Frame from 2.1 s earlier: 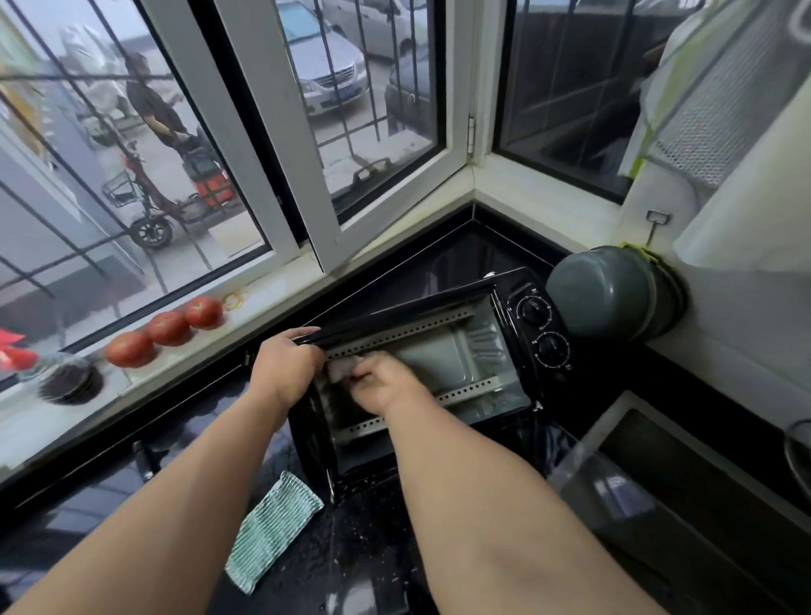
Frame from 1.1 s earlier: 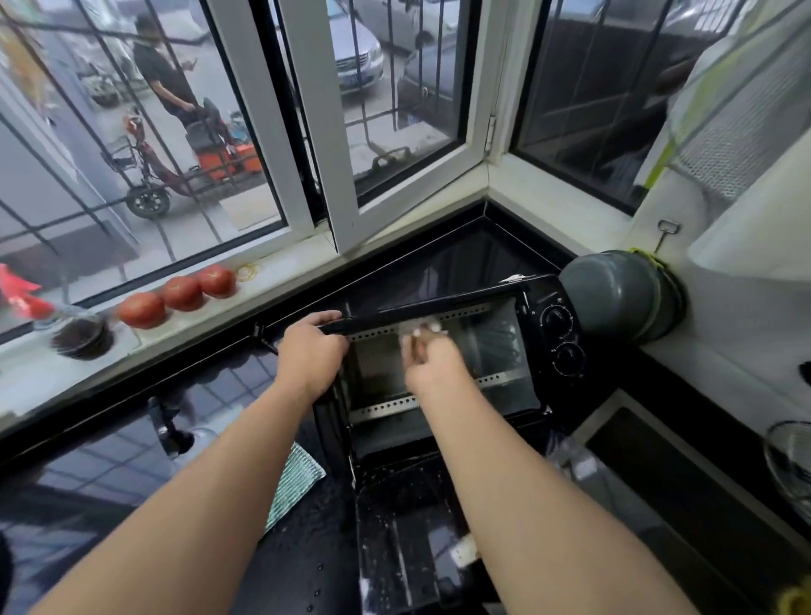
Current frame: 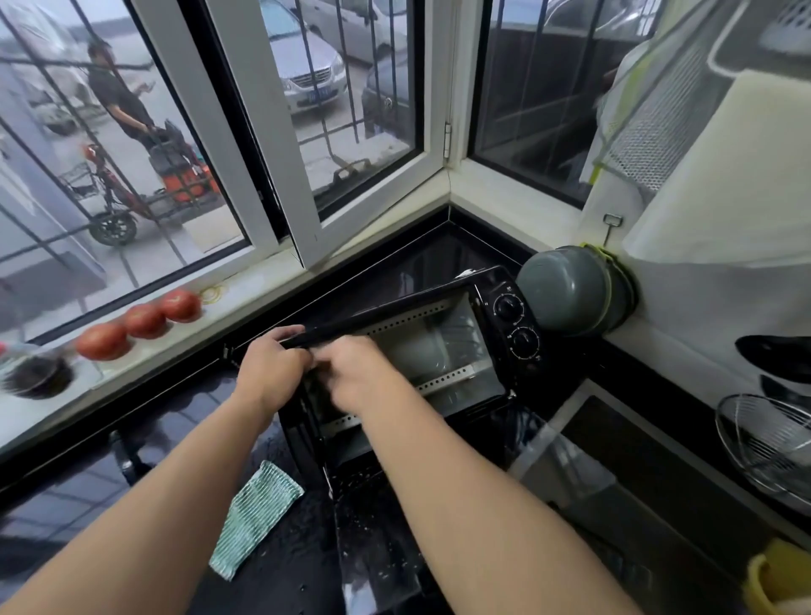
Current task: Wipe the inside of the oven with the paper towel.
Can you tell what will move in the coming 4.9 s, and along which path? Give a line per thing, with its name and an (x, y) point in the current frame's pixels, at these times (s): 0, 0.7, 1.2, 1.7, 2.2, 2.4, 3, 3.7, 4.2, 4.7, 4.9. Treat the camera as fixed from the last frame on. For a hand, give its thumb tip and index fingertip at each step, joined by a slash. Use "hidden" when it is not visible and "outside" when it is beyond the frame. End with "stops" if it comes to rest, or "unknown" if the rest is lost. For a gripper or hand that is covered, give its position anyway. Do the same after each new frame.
black toaster oven: (408, 374) (411, 376) (402, 362) (397, 362) stops
white paper towel: (317, 359) (371, 356) (331, 375) (421, 319) (392, 327) (387, 332) (371, 336) (356, 327) (398, 307) (433, 295) (434, 292)
left hand: (312, 365)/(312, 333) (300, 366)/(310, 334) (298, 351)/(313, 322) (296, 351)/(316, 330) (299, 348)/(307, 339) (299, 353)/(305, 344) (299, 352)/(305, 344) (297, 338)/(300, 325) stops
right hand: (320, 358)/(314, 341) (393, 348)/(389, 339) (334, 360)/(326, 356) (416, 325)/(427, 318) (396, 327)/(382, 318) (398, 335)/(386, 329) (383, 346)/(377, 333) (389, 327)/(373, 324) (398, 318)/(404, 301) (412, 299)/(431, 290) (428, 301)/(436, 301)

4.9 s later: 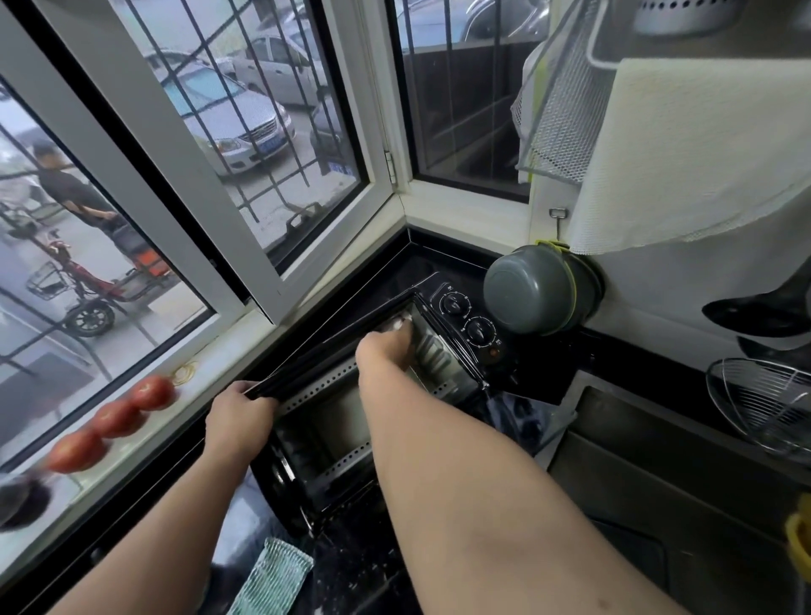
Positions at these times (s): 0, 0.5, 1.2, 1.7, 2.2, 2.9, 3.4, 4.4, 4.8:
black toaster oven: (375, 399) (373, 400) (382, 396) (382, 408) (389, 419) (377, 408) (384, 411) (399, 426) (399, 425)
white paper towel: (400, 323) (332, 371) (297, 394) (358, 370) (397, 362) (396, 365) (396, 367) (387, 438) (383, 474)
left hand: (272, 406)/(274, 394) (271, 409)/(272, 396) (273, 407)/(266, 395) (268, 422)/(263, 406) (277, 434)/(265, 411) (268, 425)/(263, 408) (270, 430)/(266, 410) (279, 442)/(274, 413) (281, 424)/(287, 397)
right hand: (396, 334)/(406, 331) (375, 357)/(362, 357) (308, 391)/(305, 387) (369, 377)/(365, 365) (393, 369)/(385, 363) (339, 389)/(331, 392) (356, 393)/(379, 374) (395, 416)/(400, 412) (353, 459)/(365, 449)

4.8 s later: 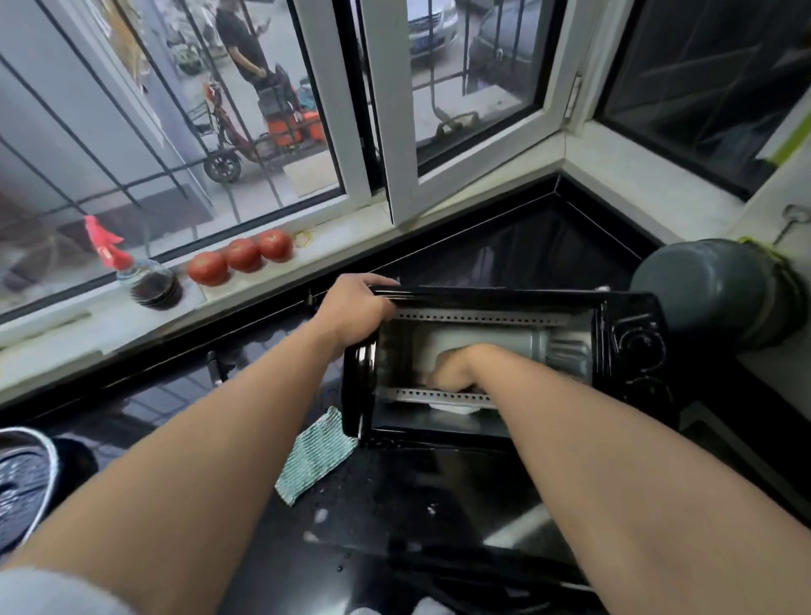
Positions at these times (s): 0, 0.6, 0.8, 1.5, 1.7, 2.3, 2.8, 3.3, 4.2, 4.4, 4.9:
black toaster oven: (501, 368) (507, 361) (519, 352) (504, 391) (496, 413) (496, 403) (494, 411) (489, 413) (465, 393) (479, 383) (464, 373)
white paper towel: (454, 403) (485, 410) (496, 412) (535, 420) hidden hidden hidden (442, 418) (564, 510) (567, 507) outside
left hand: (392, 317)/(402, 295) (431, 293)/(424, 224) (442, 327)/(464, 294) (355, 421)/(354, 419) (343, 442)/(357, 424) (342, 424)/(357, 392) (340, 428)/(350, 387) (352, 436)/(359, 421) (361, 462)/(357, 434) (378, 452)/(378, 434) outside/(519, 557)
right hand: (433, 378)/(444, 374) (499, 413)/(494, 412) (459, 402)/(480, 405) (521, 397)/(518, 404) (510, 410)/(516, 424) (442, 354)/(441, 326) (471, 384)/(473, 390) (456, 446)/(444, 433) (577, 511)/(569, 499) (574, 524)/(571, 499) outside

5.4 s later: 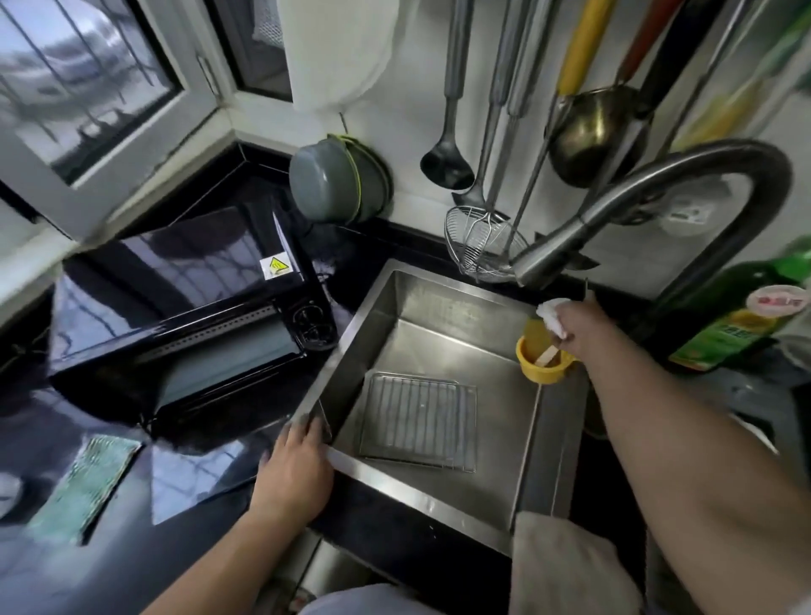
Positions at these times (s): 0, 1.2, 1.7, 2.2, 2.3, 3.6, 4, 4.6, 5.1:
white paper towel: (553, 316) (450, 365) (443, 357) (457, 351) (440, 373) (443, 386) (439, 357) hidden hidden
left hand: (318, 456)/(315, 417) (303, 457)/(306, 419) (306, 459)/(306, 418) (306, 457)/(305, 419) (305, 455)/(305, 422) (311, 462)/(304, 418) (309, 463)/(300, 418) (313, 486)/(298, 426) (272, 504)/(265, 451)
right hand: (555, 311)/(572, 301) (448, 349)/(451, 353) (445, 345)/(436, 346) (449, 341)/(445, 341) (429, 361)/(432, 357) (432, 377)/(427, 379) (433, 304)/(438, 338) (415, 294)/(430, 319) (427, 404)/(439, 429)

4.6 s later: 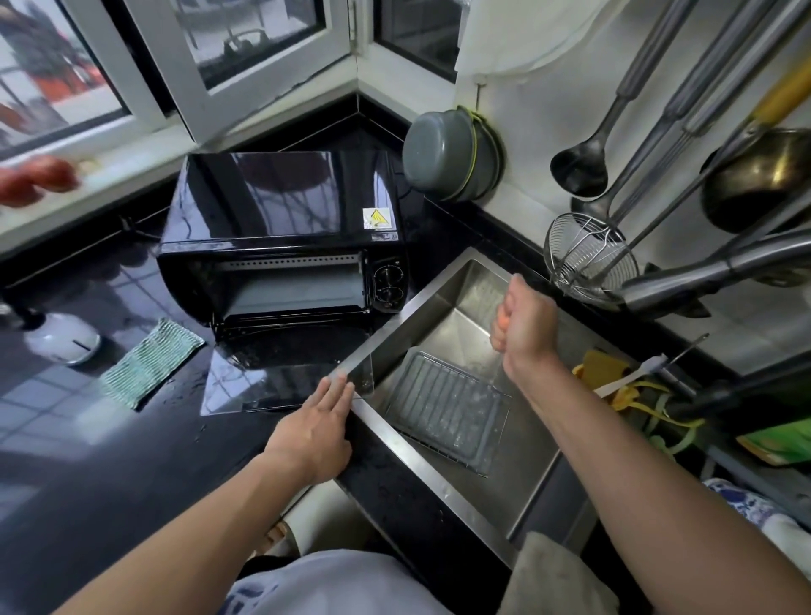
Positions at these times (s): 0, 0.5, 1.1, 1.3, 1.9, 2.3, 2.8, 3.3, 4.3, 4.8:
black toaster oven: (285, 251) (285, 251) (286, 246) (285, 240) (261, 211) (273, 220) (287, 239) (277, 235) (266, 231) (254, 227)
white paper towel: hidden hidden (353, 223) hidden hidden hidden hidden (317, 117) (244, 6) (241, 233)
left hand: (346, 433)/(347, 374) (306, 436)/(313, 386) (263, 396)/(269, 400) (243, 383)/(254, 375) (150, 302)/(168, 295) (31, 166)/(44, 147) (59, 126)/(71, 135) (65, 119)/(54, 127) (50, 135)/(54, 142) (34, 146)/(48, 156)
right hand: (508, 286)/(520, 314) (471, 397)/(475, 425) (332, 281)/(329, 216) (326, 261)/(320, 229) (298, 157)/(310, 147) (314, 173)/(333, 173) (310, 196)/(345, 202) (315, 93)/(314, 103) outside (258, 200)/(245, 221)

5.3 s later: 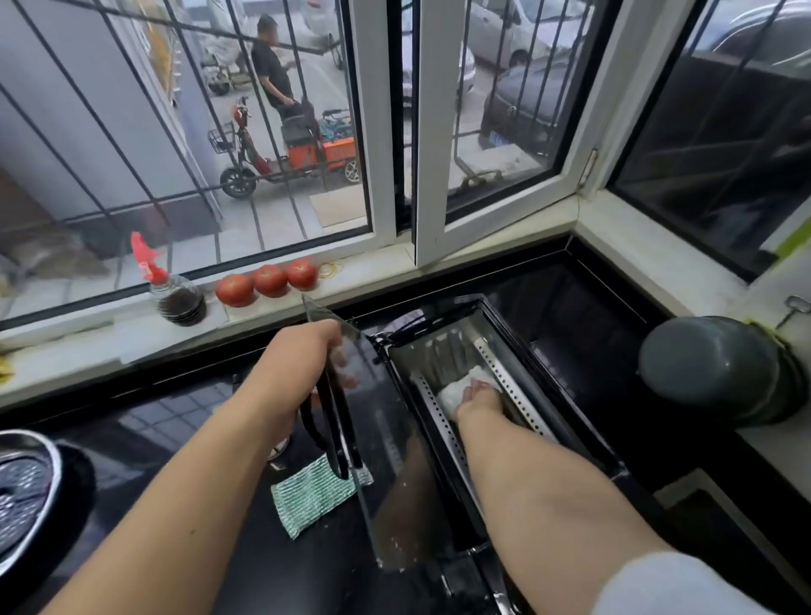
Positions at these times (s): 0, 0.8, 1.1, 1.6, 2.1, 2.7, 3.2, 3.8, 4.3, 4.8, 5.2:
white paper towel: (461, 391) (465, 379) (439, 365) (441, 388) (454, 336) (463, 345) (472, 352) (476, 354) (476, 352) (465, 332) (463, 322)
left hand: (341, 343)/(346, 347) (345, 357)/(331, 305) (343, 357)/(336, 309) (340, 358)/(331, 309) (353, 354)/(351, 318) (350, 354)/(340, 322) (353, 350)/(350, 329) (350, 354)/(347, 327) (352, 358)/(352, 331) (347, 361)/(356, 337) (342, 363)/(345, 328)
right hand: (446, 375)/(451, 363) (457, 395)/(454, 378) (446, 380)/(439, 362) (454, 381)/(444, 367) (433, 343)/(422, 341) (440, 360)/(438, 353) (452, 343)/(464, 324) (456, 351)/(476, 331) (453, 348)/(466, 320) (453, 341)/(460, 326) (456, 310)/(451, 317)

